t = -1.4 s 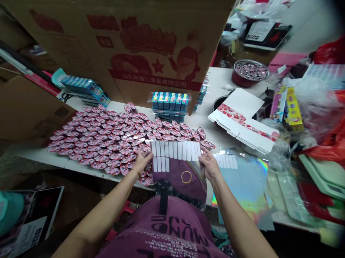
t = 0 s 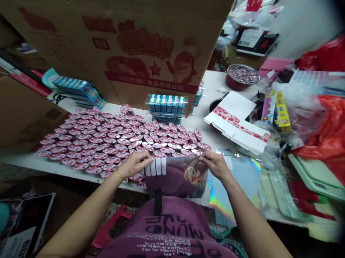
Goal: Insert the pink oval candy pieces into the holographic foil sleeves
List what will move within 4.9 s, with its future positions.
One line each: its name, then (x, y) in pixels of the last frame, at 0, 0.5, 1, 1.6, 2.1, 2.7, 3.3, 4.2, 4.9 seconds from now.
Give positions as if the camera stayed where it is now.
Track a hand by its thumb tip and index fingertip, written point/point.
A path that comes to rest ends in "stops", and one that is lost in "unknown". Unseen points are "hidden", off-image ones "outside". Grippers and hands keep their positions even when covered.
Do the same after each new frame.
holographic foil sticker sheet: (176, 177) (173, 177) (175, 182) (163, 179) (174, 174) (173, 171) stops
left hand: (153, 159)/(154, 162) (172, 168)/(165, 173) (175, 171)/(173, 175) (164, 156)/(166, 156) (174, 149)/(173, 149) (168, 145)/(169, 147) (172, 138)/(173, 140) (193, 129)/(194, 125) (186, 128)/(184, 127)
right hand: (200, 157)/(200, 162) (187, 168)/(185, 162) (195, 187)/(191, 177) (194, 140)/(201, 134) (182, 146)/(180, 140) (171, 150)/(168, 146) (185, 139)/(185, 142) (202, 134)/(200, 136) (201, 135)/(201, 136)

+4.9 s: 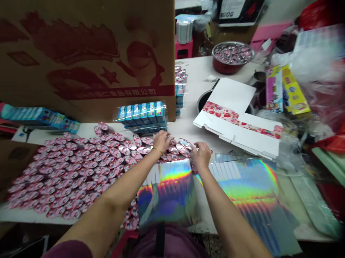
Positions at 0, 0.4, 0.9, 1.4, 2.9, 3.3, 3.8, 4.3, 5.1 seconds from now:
holographic foil sticker sheet: (168, 195) (166, 197) (169, 199) (168, 198) (163, 198) (163, 201) (166, 205) (163, 202) (165, 205)
left hand: (172, 141)/(169, 139) (158, 166)/(157, 165) (161, 162)/(162, 162) (179, 148)/(179, 150) (157, 166)/(157, 162) (159, 166)/(159, 165) (162, 168)/(161, 166) stops
right hand: (191, 146)/(192, 147) (163, 168)/(158, 164) (174, 161)/(173, 163) (189, 153)/(189, 154) (169, 167)/(167, 165) (166, 169)/(166, 165) (169, 176)/(166, 171) stops

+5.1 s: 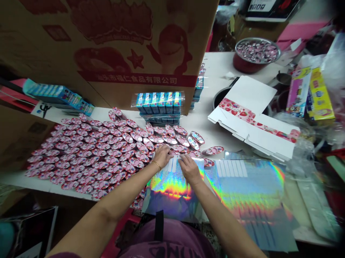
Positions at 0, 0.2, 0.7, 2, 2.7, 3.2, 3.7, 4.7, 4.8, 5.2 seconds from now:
holographic foil sticker sheet: (175, 189) (178, 190) (174, 185) (179, 183) (174, 183) (175, 184) (174, 187) stops
left hand: (173, 156)/(171, 155) (173, 156)/(172, 155) (180, 141)/(178, 141) (179, 152)/(177, 148) (178, 156)/(175, 154) (177, 157)/(176, 155) (177, 152)/(177, 154) (173, 145)/(171, 143) (174, 146)/(173, 144) (181, 162)/(180, 158)
right hand: (181, 163)/(177, 161) (186, 157)/(185, 159) (189, 145)/(188, 145) (187, 151)/(186, 148) (186, 160)/(184, 155) (188, 160)/(186, 162) (190, 150)/(189, 149) (189, 147)/(189, 147) (192, 147)/(192, 148) (189, 164)/(187, 157)

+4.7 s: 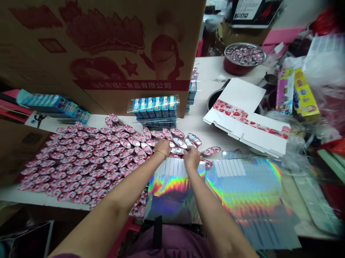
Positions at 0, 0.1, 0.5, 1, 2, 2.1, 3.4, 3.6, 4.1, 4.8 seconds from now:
left hand: (170, 148)/(169, 146) (172, 149)/(171, 147) (180, 165)/(178, 161) (179, 163)/(181, 161) (184, 158)/(181, 158) (183, 157)/(180, 156) (207, 157)/(205, 158) (209, 155)/(208, 150) (208, 152)/(206, 151) (205, 150)/(203, 146)
right hand: (187, 149)/(187, 149) (190, 149)/(190, 149) (188, 166)/(185, 160) (203, 164)/(201, 165) (197, 153)/(198, 152) (198, 153)/(198, 152) (222, 154)/(221, 155) (227, 152)/(226, 152) (222, 147)/(221, 149) (218, 147)/(221, 148)

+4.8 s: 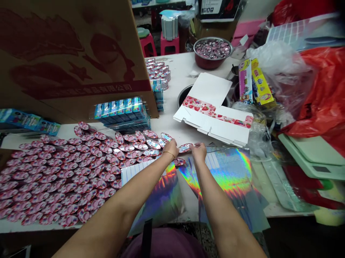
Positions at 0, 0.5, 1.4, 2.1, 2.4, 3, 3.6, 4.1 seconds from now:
holographic foil sticker sheet: (153, 195) (154, 197) (112, 183) (112, 183) (112, 183) (114, 185) (114, 185) (109, 185)
left hand: (177, 149)/(176, 145) (158, 163)/(156, 162) (158, 169)/(159, 165) (169, 159)/(169, 161) (169, 160)/(169, 161) (123, 156)/(123, 151) (124, 161)/(125, 153) (127, 162)/(131, 156)
right hand: (190, 145)/(194, 144) (166, 162)/(163, 158) (173, 167)/(174, 167) (182, 162)/(183, 162) (182, 162)/(182, 163) (180, 162)/(183, 159) (136, 157)/(135, 152) (139, 167)/(140, 166)

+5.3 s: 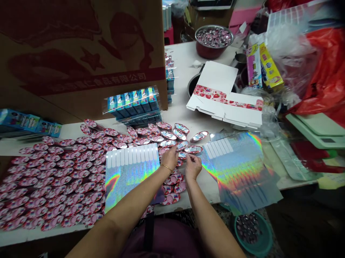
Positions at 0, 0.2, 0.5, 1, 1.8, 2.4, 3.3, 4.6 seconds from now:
holographic foil sticker sheet: (133, 176) (133, 176) (133, 176) (134, 177) (122, 189) (66, 222) (65, 231) (147, 171)
left hand: (177, 153)/(178, 148) (176, 154)/(177, 149) (173, 153)/(171, 151) (113, 166)/(106, 159) (84, 185)/(91, 172) (10, 220)/(25, 212) outside/(17, 220) (123, 155)/(125, 159)
right hand: (188, 155)/(188, 155) (189, 155)/(189, 156) (188, 154)/(191, 155) (153, 163)/(156, 160) (149, 165)/(154, 158) (120, 198)/(129, 181) (121, 217)/(135, 216) (130, 152)/(130, 154)

